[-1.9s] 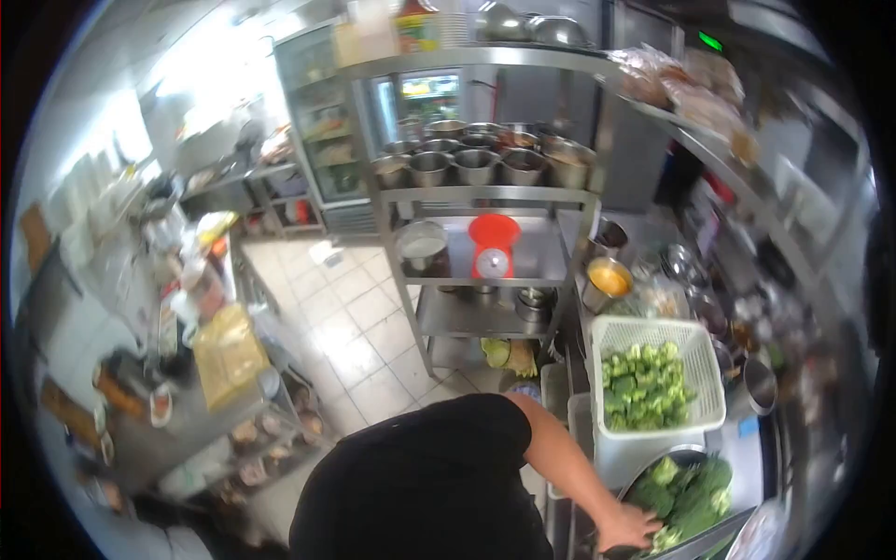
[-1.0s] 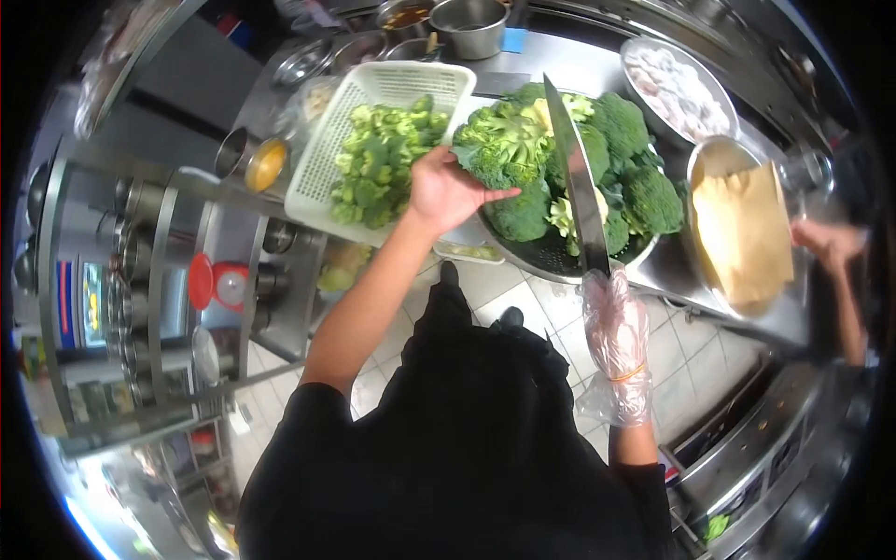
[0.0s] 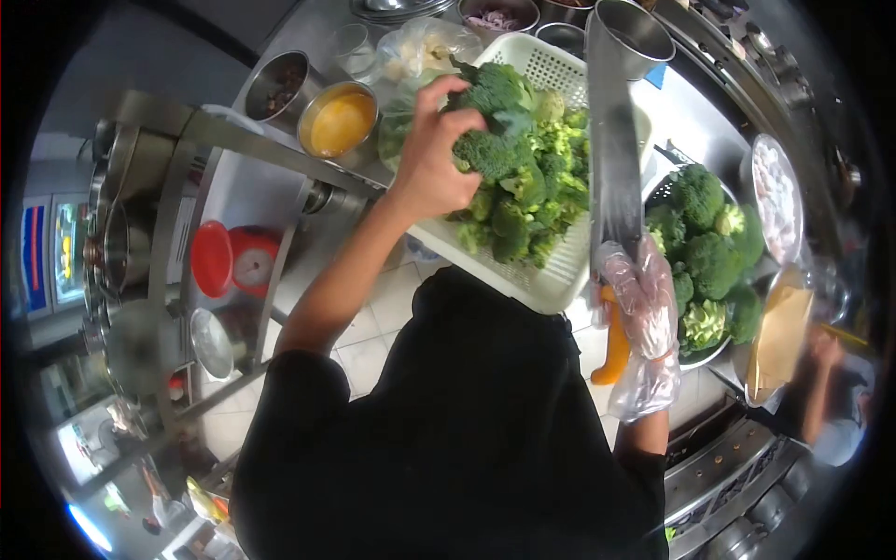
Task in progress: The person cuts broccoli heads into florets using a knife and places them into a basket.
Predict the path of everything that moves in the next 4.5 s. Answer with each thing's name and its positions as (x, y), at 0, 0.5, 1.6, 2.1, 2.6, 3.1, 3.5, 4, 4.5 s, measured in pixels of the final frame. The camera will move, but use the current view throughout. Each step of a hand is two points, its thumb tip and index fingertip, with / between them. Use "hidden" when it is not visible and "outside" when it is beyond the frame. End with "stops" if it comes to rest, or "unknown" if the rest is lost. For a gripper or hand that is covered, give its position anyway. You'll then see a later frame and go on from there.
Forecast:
large knife with orange handle: (616, 203) (582, 157) (572, 127) (573, 136) (578, 107) (578, 113) (566, 126) (548, 135) (547, 150)
broccoli head: (496, 123) (506, 99) (504, 125) (503, 107) (509, 109) (508, 110) (508, 100) (522, 87) (512, 101)
left hand: (479, 162)/(483, 124) (483, 128)/(482, 81) (460, 108)/(488, 92) (483, 135)/(475, 79) (472, 67)/(513, 90) (466, 73)/(501, 94) (477, 75)/(507, 92) (515, 107)/(504, 60) (507, 121)/(501, 76)
right hand: (610, 256)/(604, 236) (563, 198)/(563, 194) (561, 184)/(575, 156) (558, 182)/(554, 186) (571, 161)/(583, 122) (564, 160)/(573, 149) (546, 172)/(550, 161) (555, 189)/(568, 177) (546, 207)/(561, 185)

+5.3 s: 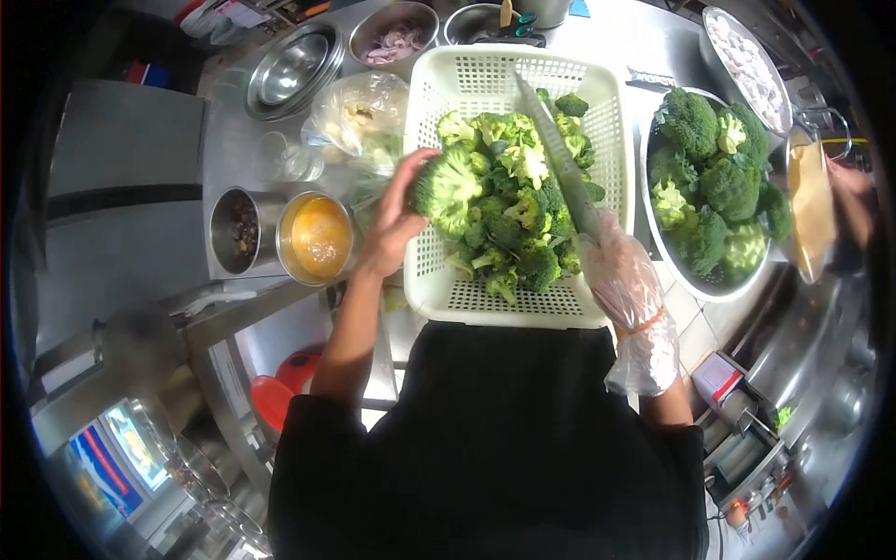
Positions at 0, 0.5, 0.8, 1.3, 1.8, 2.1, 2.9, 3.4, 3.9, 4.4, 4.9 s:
large knife with orange handle: (577, 200) (710, 250) (764, 305) (729, 282) (625, 273) (576, 254) (548, 252) (546, 254) (542, 255) (530, 245) (540, 245)
broccoli head: (451, 188) (487, 218) (493, 217) (502, 217) (466, 208) (437, 186) (413, 162) (415, 166) (444, 175) (430, 166) (452, 164)
pale green broccoli stalk: (526, 161) (540, 164) (637, 156) (662, 161) stops
left hand: (424, 216)/(434, 150) (512, 170)/(543, 148) (617, 174)/(643, 154) (496, 219)/(485, 176) (443, 220)/(434, 173) (451, 213)/(424, 163) (421, 192)/(395, 150) (422, 196)/(399, 153) (435, 201)/(456, 172) (419, 182)/(441, 147) (435, 187)/(468, 155)
right hand: (590, 239)/(597, 222) (699, 299)/(700, 279) (745, 343)/(752, 324) (727, 331)/(726, 308) (649, 334)/(646, 304) (619, 323)/(612, 286) (615, 324)/(605, 295) (611, 323)/(602, 286) (571, 299)/(577, 276) (558, 285)/(563, 257) (571, 286)/(577, 271)

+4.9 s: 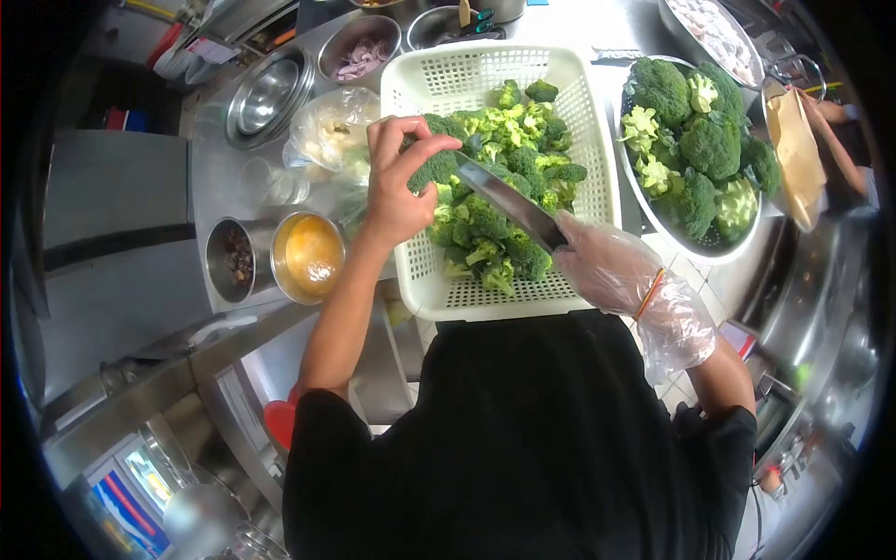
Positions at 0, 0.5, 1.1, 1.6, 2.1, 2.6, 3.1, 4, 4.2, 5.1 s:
large knife with orange handle: (532, 221) (550, 218) (562, 207) (544, 218) (547, 204) (561, 207) (568, 208) (579, 234) (580, 230) (546, 219)
broccoli head: (434, 154) (511, 189) (413, 153) (428, 148) (440, 145) (439, 146) (455, 158) (447, 141) (442, 139) (463, 159)
left hand: (421, 180)/(449, 142) (475, 183)/(509, 145) (390, 151)/(414, 135) (430, 161)/(415, 134) (442, 162)/(422, 135) (435, 163)/(420, 126) (422, 166)/(439, 142) (461, 156)/(426, 133) (458, 154)/(428, 132) (454, 183)/(462, 155)
right hand: (569, 256)/(572, 242) (569, 249)/(567, 245) (590, 267)/(594, 267) (580, 281)/(585, 253) (587, 272)/(590, 240) (588, 272)/(590, 259) (598, 276)/(590, 266) (634, 297)/(631, 275) (642, 297)/(631, 258) (586, 256)/(590, 237)

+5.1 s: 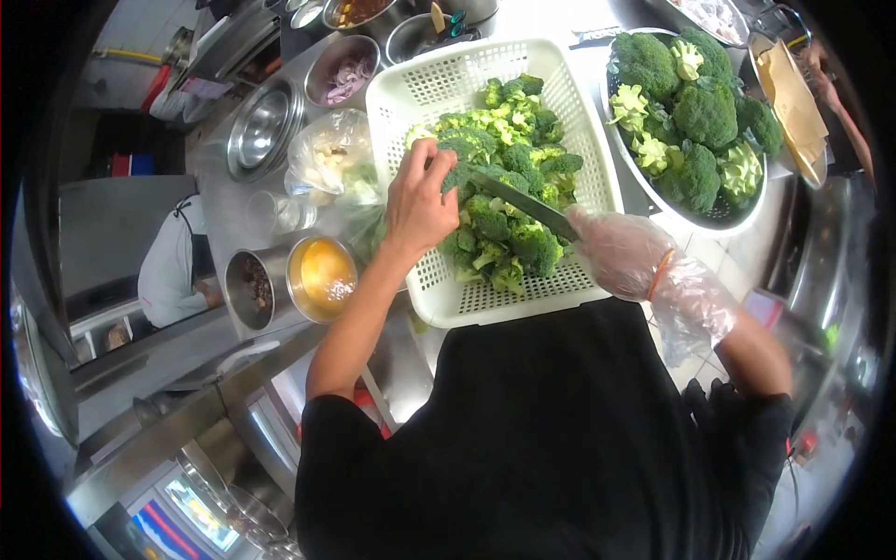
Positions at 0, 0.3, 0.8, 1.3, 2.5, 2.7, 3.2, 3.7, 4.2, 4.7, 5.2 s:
large knife with orange handle: (543, 214) (544, 207) (514, 203) (532, 140) (483, 157) (478, 159) (541, 185) (636, 153) (772, 228) (827, 285) (807, 222)
broccoli head: (454, 167) (438, 166) (495, 182) (444, 170) (484, 193) (483, 202) (523, 231) hidden hidden hidden hidden
leafy broccoli head: (759, 126) (759, 126) (759, 126) (759, 126) (759, 126) (759, 126) (759, 126) (759, 126) (759, 126) (765, 132) (749, 103)
left hand: (449, 191)/(451, 164) (443, 181)/(434, 157) (479, 195)/(488, 175) (416, 146)/(445, 144) (475, 170)/(507, 164) (496, 191)/(497, 159) (539, 224)/(506, 133) (510, 193)/(426, 152) (584, 124)/(590, 71) (761, 154)/(769, 108) (777, 161)/(710, 50)
right hand: (588, 247)/(590, 227) (587, 240)/(586, 225) (553, 225)/(541, 218) (563, 215)/(559, 168) (528, 223)/(527, 201) (528, 224)/(521, 173) (569, 222)/(538, 200) (641, 173)/(619, 157) (784, 272)/(772, 260) (815, 324)/(813, 306) (808, 276)/(799, 259)

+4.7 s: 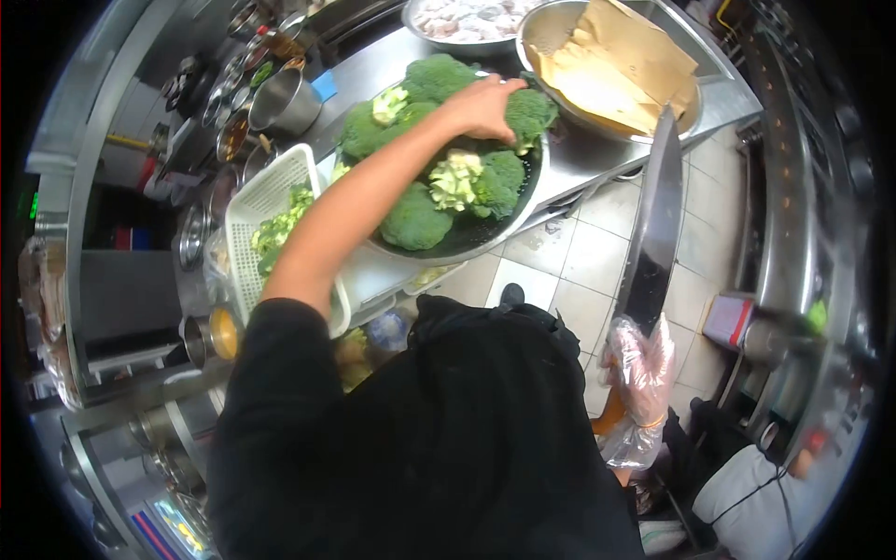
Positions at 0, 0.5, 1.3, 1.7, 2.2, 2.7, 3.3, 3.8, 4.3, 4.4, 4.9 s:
large knife with orange handle: (648, 266) (514, 197) (486, 230) (518, 212) (288, 255) (246, 235) (257, 281) (251, 286) (252, 279) (256, 268) (254, 289)
leafy broccoli head: (522, 115) (331, 142) (363, 140) (317, 127) (235, 262) (213, 287) (231, 267) (239, 265) (235, 259) stops
left hand: (511, 144)/(522, 84) (318, 187)/(296, 126) (379, 178)/(326, 115) (327, 164)/(287, 117) (265, 284)/(204, 270) (228, 304)/(200, 299) (240, 287)/(212, 274) (250, 290)/(218, 261) (243, 282)/(214, 261) (241, 282)/(208, 258) (239, 284)/(217, 268)
right hand: (620, 333)/(629, 305) (524, 270)/(530, 251) (513, 272)/(507, 266) (529, 262)/(524, 257) (323, 278)/(319, 265) (260, 289)/(262, 269) (259, 307)/(270, 303) (253, 302)/(259, 304) (253, 296)/(261, 302) (257, 292)/(268, 294) (258, 306)/(264, 309)

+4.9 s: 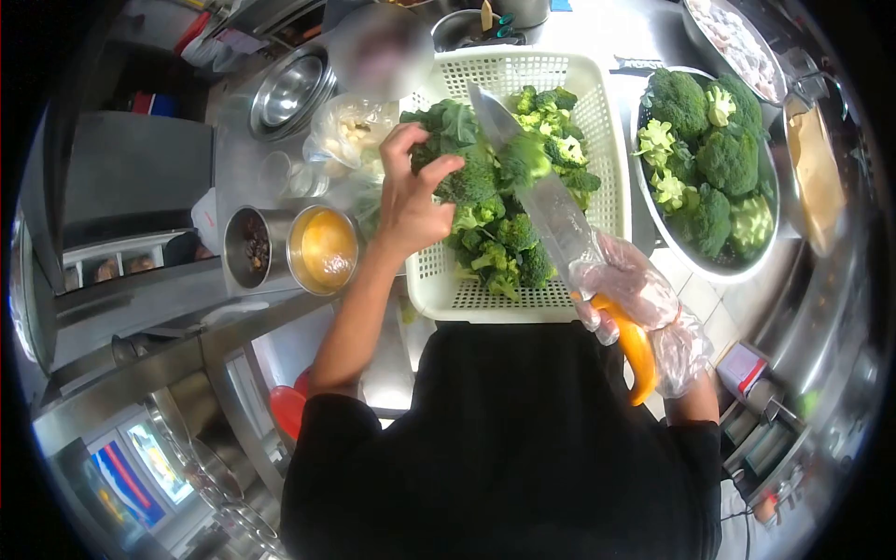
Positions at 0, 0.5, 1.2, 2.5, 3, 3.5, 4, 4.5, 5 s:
large knife with orange handle: (563, 235) (587, 167) (567, 131) (576, 158) (543, 164) (543, 184) (560, 158) (496, 153) (498, 157)
leafy broccoli head: (456, 154) (434, 150) (427, 151) (429, 162) (427, 173) (443, 173) (466, 162) (459, 173) (469, 167)
left hand: (447, 193)/(456, 157) (376, 171)/(413, 136) (443, 192)/(385, 134) (423, 198)/(440, 207) (416, 211)/(435, 224) (428, 219)/(448, 231) (397, 166)/(444, 145) (401, 169)/(443, 143) (405, 160)/(462, 147)
right hand: (580, 271)/(572, 274) (595, 242)/(604, 203) (546, 200)/(552, 173) (579, 216)/(574, 208) (566, 205)/(560, 220) (564, 231)/(562, 228) (586, 218)/(585, 194) (543, 211)/(544, 200) (542, 196)/(542, 179)

